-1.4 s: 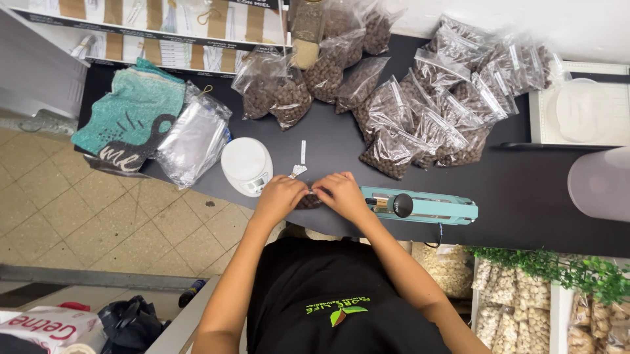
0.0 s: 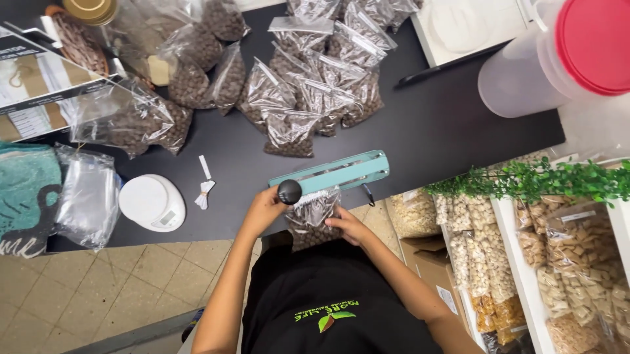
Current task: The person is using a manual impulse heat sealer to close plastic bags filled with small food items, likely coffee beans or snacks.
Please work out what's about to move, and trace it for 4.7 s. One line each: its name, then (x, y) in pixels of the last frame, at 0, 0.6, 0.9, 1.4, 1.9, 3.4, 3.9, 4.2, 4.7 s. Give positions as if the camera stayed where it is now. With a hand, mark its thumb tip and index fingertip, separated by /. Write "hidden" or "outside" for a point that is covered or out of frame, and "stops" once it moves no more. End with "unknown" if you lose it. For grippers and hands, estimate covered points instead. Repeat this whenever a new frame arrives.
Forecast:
clear bag of brown snack balls: (313, 220) (329, 209) (332, 208) (333, 210) (334, 210) (334, 212) (335, 209) (333, 206) (335, 203)
left hand: (293, 202)/(294, 194) (276, 175)/(283, 169) (318, 183)/(316, 170) (302, 182)/(303, 176) (294, 183)/(298, 176) (293, 182)/(299, 179) (293, 183)/(299, 179) (300, 186)/(304, 180) (289, 209)/(279, 192)
right hand: (322, 220)/(320, 202) (339, 204)/(338, 201) (342, 201)/(339, 201) (343, 201)/(340, 202) (343, 202)/(341, 202) (345, 206)/(341, 202) (343, 203)/(343, 202) (342, 202)/(344, 201) (345, 198)/(344, 196)

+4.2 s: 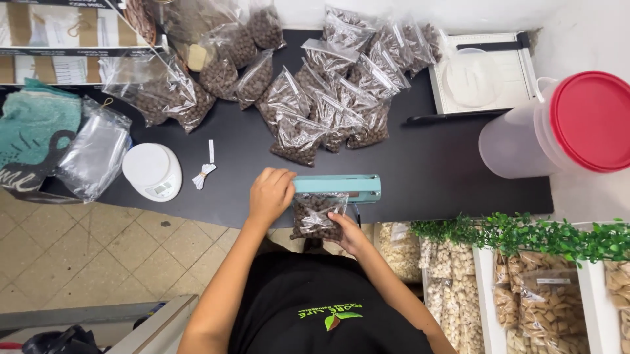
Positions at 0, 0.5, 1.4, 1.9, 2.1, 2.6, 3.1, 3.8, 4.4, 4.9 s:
clear bag of brown snack balls: (318, 215) (320, 212) (391, 151) (354, 150) stops
clear bag of brown snack balls: (266, 27) (266, 27) (266, 27) (266, 27) (266, 27) (283, 29) (321, 83) (322, 263) (331, 276) (334, 273)
left hand: (290, 180)/(295, 176) (274, 194)/(269, 176) (234, 240)/(237, 233) (225, 128)/(225, 119) (251, 58)/(249, 30) outside/(270, 2) (331, 71)/(327, 77) (300, 270)/(292, 267) (311, 297)/(310, 289) (326, 262)/(337, 257)
right hand: (326, 211)/(329, 213) (331, 207)/(330, 207) (396, 162)/(399, 144) (378, 158)/(385, 139) (402, 176)/(406, 169) (402, 187)/(404, 182) (360, 125)/(373, 98) (341, 304)/(365, 296) (360, 305)/(359, 298) (352, 299)/(352, 295)

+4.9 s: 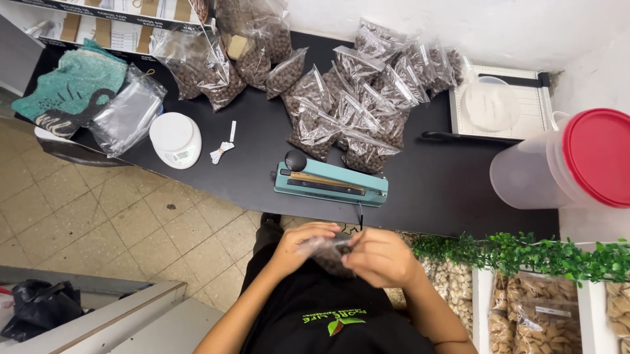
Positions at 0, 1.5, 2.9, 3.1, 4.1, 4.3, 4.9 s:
clear bag of brown snack balls: (330, 254) (290, 211) (321, 196) (315, 196) stops
left hand: (324, 239)/(335, 237) (260, 197)/(275, 196) (312, 162)/(313, 172) (305, 157)/(310, 162) (310, 141)/(320, 134) (304, 140)/(306, 139) (306, 151)/(304, 149)
right hand: (346, 263)/(346, 261) (325, 205)/(318, 201) (335, 160)/(331, 143) (331, 160)/(330, 153) (338, 144)/(350, 145) (341, 143)/(351, 143) (344, 161)/(345, 159)

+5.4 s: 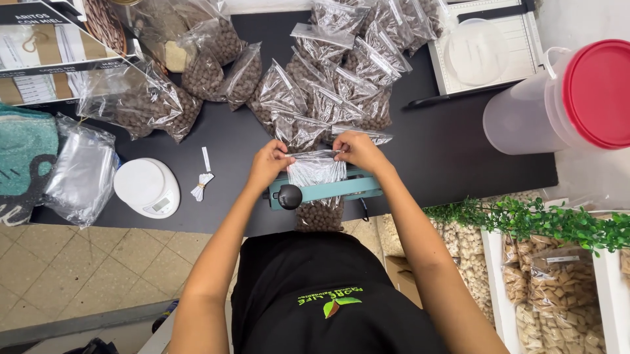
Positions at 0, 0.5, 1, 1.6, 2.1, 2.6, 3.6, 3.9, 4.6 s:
left hand: (293, 161)/(286, 152) (295, 164)/(289, 153) (299, 177)/(303, 156) (314, 175)/(321, 169) (308, 176)/(333, 176) (292, 170)/(331, 172) (292, 172)/(332, 170) stops
right hand: (334, 160)/(335, 150) (333, 156)/(332, 148) (335, 153)/(333, 147) (327, 149)/(327, 144) (354, 147)/(357, 143) (323, 215)/(333, 201) (325, 218)/(342, 200) (328, 215)/(340, 203) (335, 160)/(333, 151)

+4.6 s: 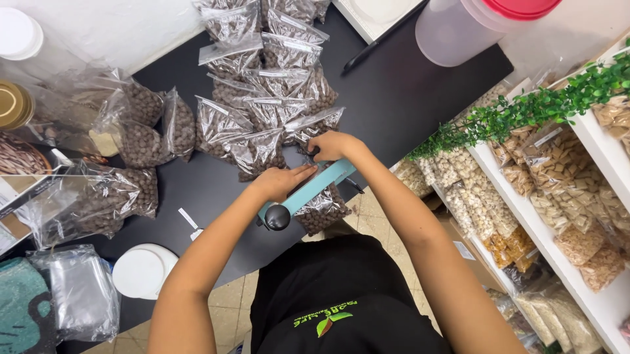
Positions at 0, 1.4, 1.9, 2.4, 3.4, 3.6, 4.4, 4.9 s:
left hand: (277, 192)/(317, 169) (278, 183)/(277, 177) (279, 186)/(285, 185) (278, 183)/(279, 173) (298, 178)/(291, 178) (307, 184)/(311, 172) (287, 186)/(274, 183) (272, 181)/(271, 179)

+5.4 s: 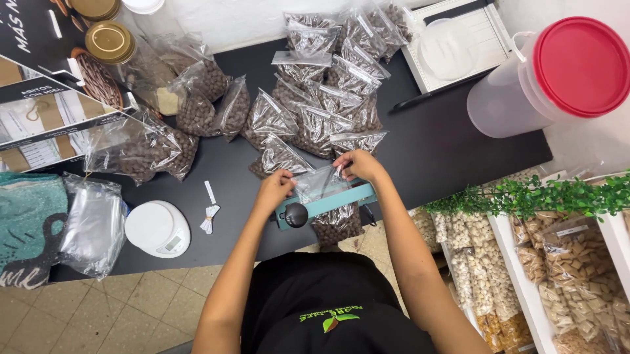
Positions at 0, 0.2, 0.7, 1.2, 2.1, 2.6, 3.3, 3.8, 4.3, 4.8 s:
clear bag of brown snack balls: (280, 158) (280, 158) (273, 156) (241, 170) stops
left hand: (293, 184)/(292, 177) (292, 182)/(292, 176) (301, 171)/(314, 158) (293, 175)/(282, 168) (290, 190)/(299, 189) (291, 190)/(299, 190) (296, 189)/(306, 182) (304, 189)/(331, 183) (296, 202)/(315, 190) (295, 194)/(317, 188)
right hand: (344, 174)/(336, 165) (343, 174)/(335, 165) (343, 175)/(334, 164) (342, 176)/(334, 164) (339, 173)/(331, 174) (332, 180)/(327, 174) (335, 180)/(329, 175) (336, 176)/(331, 172) (309, 179)/(308, 166) (318, 179)/(311, 166)

